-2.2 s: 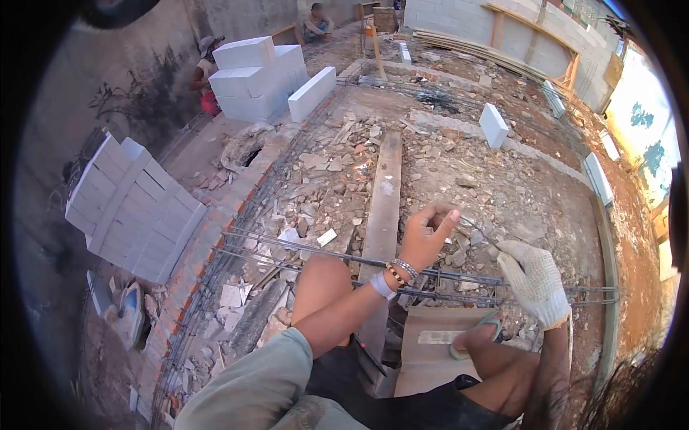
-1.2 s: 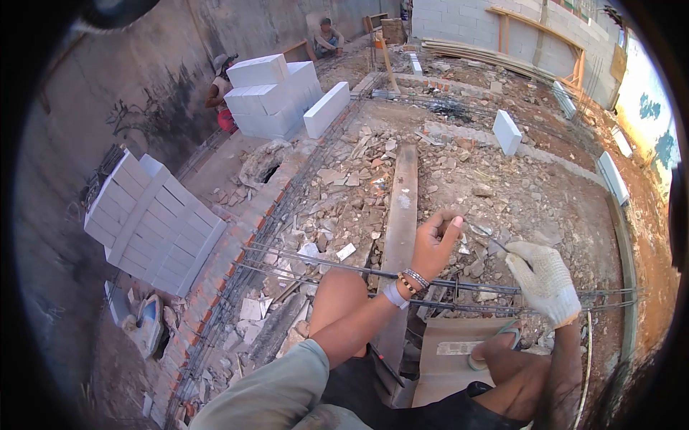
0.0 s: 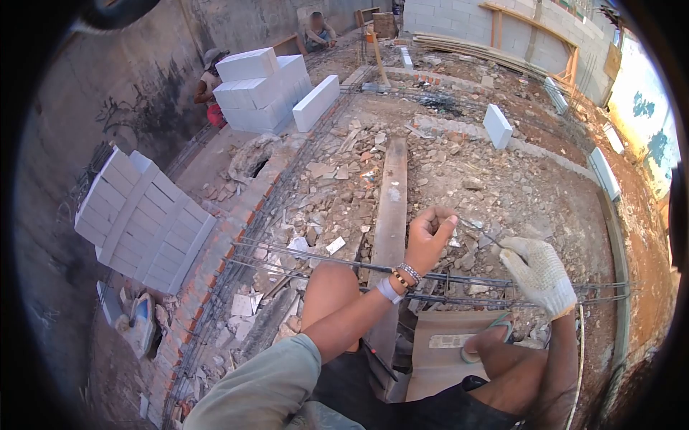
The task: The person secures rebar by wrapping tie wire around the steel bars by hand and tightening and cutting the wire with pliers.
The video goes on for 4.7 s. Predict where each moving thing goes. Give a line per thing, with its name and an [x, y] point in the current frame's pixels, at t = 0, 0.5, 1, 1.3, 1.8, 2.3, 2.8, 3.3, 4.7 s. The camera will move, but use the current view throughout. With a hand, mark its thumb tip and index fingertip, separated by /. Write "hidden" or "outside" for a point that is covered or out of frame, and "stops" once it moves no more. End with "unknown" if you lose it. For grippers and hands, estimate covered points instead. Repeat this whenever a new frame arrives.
dark tie wire strand: [488, 236] [488, 238] [483, 242] [494, 236] [495, 242] [494, 242] [480, 252] [478, 255] [458, 259]
left hand: [453, 218]/[454, 216] [454, 222]/[455, 222] [458, 232]/[454, 228] [445, 219]/[447, 221] [397, 189]/[438, 184] [397, 189]/[438, 184] [398, 185]/[446, 178] [400, 185]/[448, 179] unknown
right hand: [505, 258]/[503, 250] [507, 254]/[504, 246] [505, 259]/[502, 253] [519, 252]/[516, 245] [512, 259]/[508, 252] [512, 259]/[509, 251] [495, 267]/[492, 259] [495, 269]/[493, 262] [481, 276]/[478, 267]

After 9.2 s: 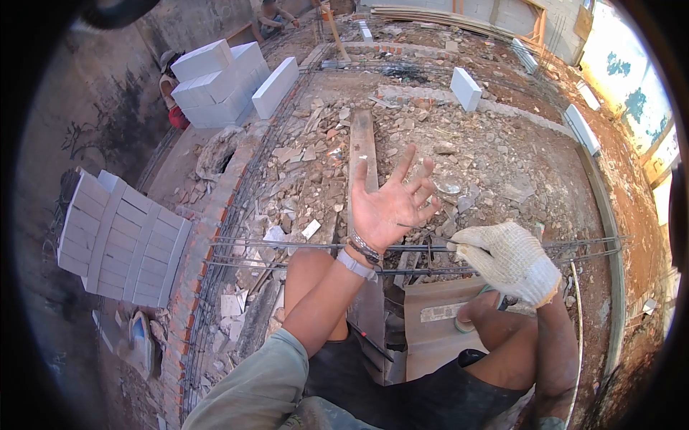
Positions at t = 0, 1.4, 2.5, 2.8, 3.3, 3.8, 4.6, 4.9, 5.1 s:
dark tie wire strand: [435, 236] [438, 230] [450, 216] [452, 223] [453, 229] [452, 228] [448, 221] stops
left hand: [362, 160]/[411, 144] [365, 159]/[415, 147] [433, 195]/[452, 203] [434, 199]/[452, 211] [440, 206]/[453, 220] [443, 207]/[459, 224] [433, 197]/[453, 207] [431, 196]/[444, 190] [434, 195]/[445, 185]
right hand: [463, 250]/[459, 243] [465, 248]/[461, 238] [474, 238]/[471, 231] [478, 243]/[475, 234] [481, 245]/[478, 237] [477, 245]/[473, 237] [475, 240]/[472, 235] stops

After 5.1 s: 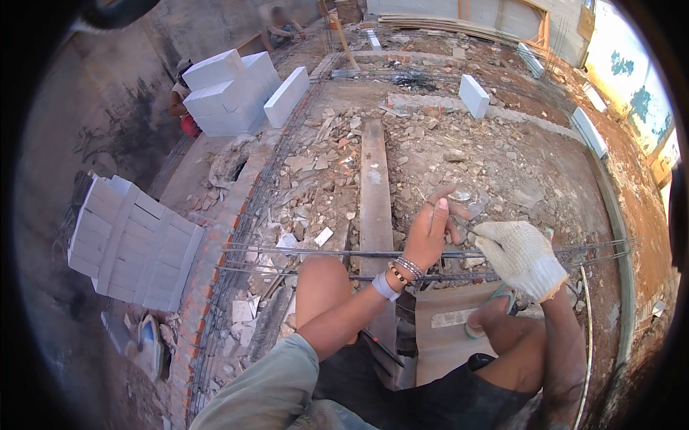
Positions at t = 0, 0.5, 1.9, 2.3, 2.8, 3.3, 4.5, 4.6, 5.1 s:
dark tie wire strand: [459, 224] [463, 232] [441, 241] [494, 309] [470, 258] [446, 286] [378, 149] [371, 154] [370, 168]
left hand: [443, 200]/[454, 191] [455, 216]/[457, 195] [433, 227]/[434, 219] [375, 183]/[377, 182] [354, 234]/[342, 228] [344, 239]/[337, 232] [378, 251]/[374, 252] [376, 252]/[371, 252] [380, 241]/[374, 250]
right hand: [483, 242]/[481, 238] [481, 247]/[485, 247] [449, 259]/[449, 256] [432, 289]/[435, 285] [390, 269]/[396, 268] [385, 262]/[387, 262] [375, 237]/[371, 228] [368, 236]/[365, 231] [390, 346]/[398, 327]

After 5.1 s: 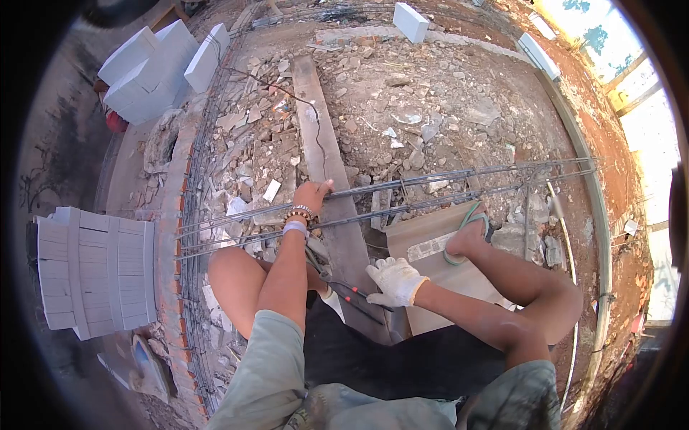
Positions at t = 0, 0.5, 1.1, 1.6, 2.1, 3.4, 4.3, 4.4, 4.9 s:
dark tie wire strand: [307, 103] [324, 85] [320, 88] [306, 96] [310, 93] [302, 91] [321, 65] [320, 73] [336, 66]
pliers with black and orange handles: [353, 295] [353, 290] [364, 303] [383, 209] [347, 160] [342, 157] [337, 151] [337, 150] [331, 132]
left hand: [333, 181]/[329, 192] [336, 182]/[326, 188] [335, 179]/[329, 181] [331, 176]/[330, 183] [329, 175]/[327, 182] [328, 174]/[324, 189] [344, 165]/[337, 161] [342, 163]/[337, 162] [337, 165]/[326, 161]
right hand: [374, 295]/[376, 272] [381, 308]/[378, 283] [355, 314]/[361, 306] [381, 205]/[381, 195] [347, 157]/[341, 131] [338, 147]/[338, 136] [324, 123]/[322, 127] [349, 119]/[339, 120] [302, 128]/[309, 129]

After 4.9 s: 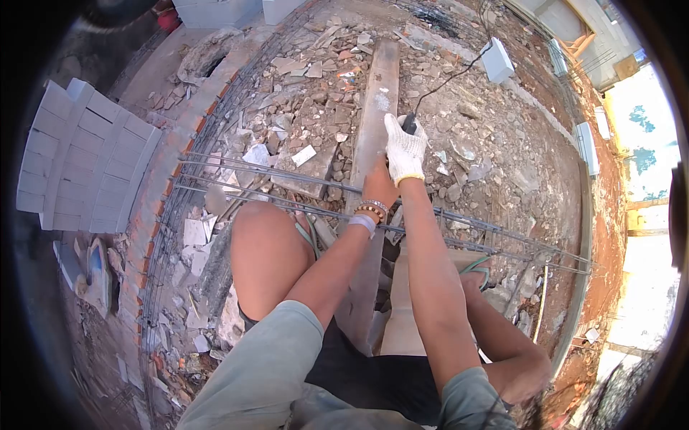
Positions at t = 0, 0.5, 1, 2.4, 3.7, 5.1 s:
dark tie wire strand: [450, 78] [468, 83] [488, 110] [515, 184] [519, 176] [513, 228]
pliers with black and orange handles: [405, 134] [391, 156] [401, 164] [405, 187] [404, 181] [423, 204]
left hand: [397, 170]/[387, 159] [406, 177]/[392, 176] [418, 182]/[409, 168] [369, 212]/[363, 208] [363, 181]/[369, 194] [430, 216]/[426, 197]
right hand: [387, 118]/[392, 122] [381, 141]/[378, 134] [397, 145]/[399, 145] [424, 167]/[422, 159] [423, 170]/[419, 162] [449, 214]/[443, 205]

